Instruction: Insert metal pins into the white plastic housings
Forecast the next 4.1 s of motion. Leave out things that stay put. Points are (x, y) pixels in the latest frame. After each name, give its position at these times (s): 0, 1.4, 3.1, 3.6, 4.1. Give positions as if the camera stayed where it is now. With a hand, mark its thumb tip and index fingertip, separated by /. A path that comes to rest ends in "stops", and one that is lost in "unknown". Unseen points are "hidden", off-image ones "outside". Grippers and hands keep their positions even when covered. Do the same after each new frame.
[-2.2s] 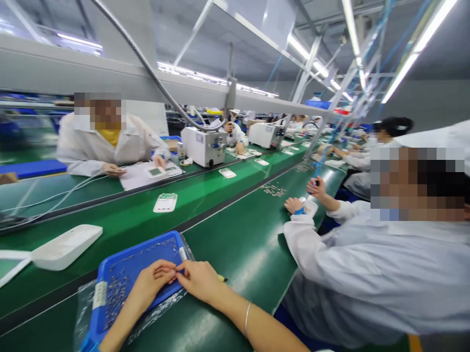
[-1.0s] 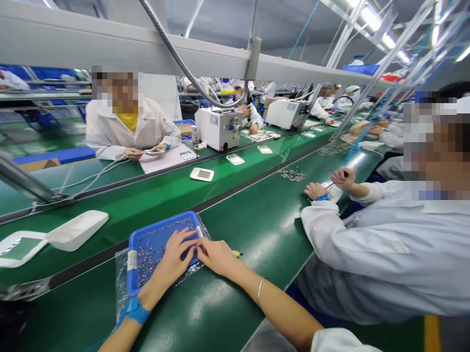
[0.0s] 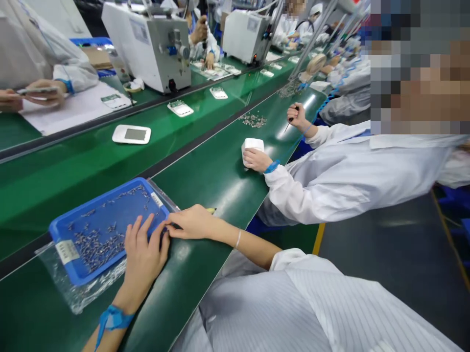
white plastic housing: (253, 151) (208, 239) (215, 246) stops
yellow-handled pressing tool: (211, 211) hidden (167, 276) (193, 247) (178, 270)
left hand: (167, 236)/(166, 222) (206, 274)/(196, 233) (195, 256)/(192, 231) (196, 256)/(192, 233) (199, 259)/(195, 233)
right hand: (167, 229)/(171, 225) (190, 262)/(199, 263) (170, 239)/(151, 238) (183, 219)/(162, 243) (171, 253)/(193, 263)

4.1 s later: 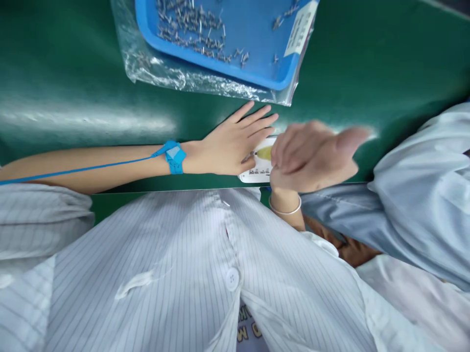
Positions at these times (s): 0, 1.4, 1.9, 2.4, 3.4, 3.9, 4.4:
white plastic housing: (263, 162) (279, 157) (298, 70) hidden hidden hidden hidden
yellow-handled pressing tool: (266, 154) hidden (317, 169) (317, 162) (309, 157) (309, 156) (308, 152)
left hand: (257, 161)/(278, 134) (260, 171)/(293, 127) (285, 128)/outside unknown

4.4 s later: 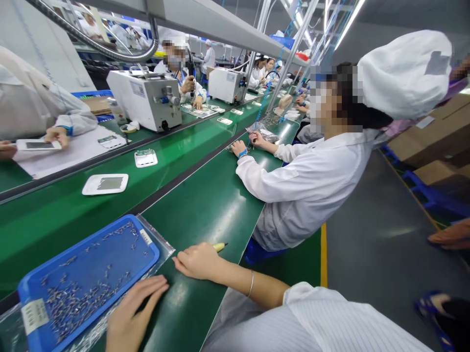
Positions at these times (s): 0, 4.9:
right hand: (175, 261)/(186, 262) (179, 270)/(167, 288)

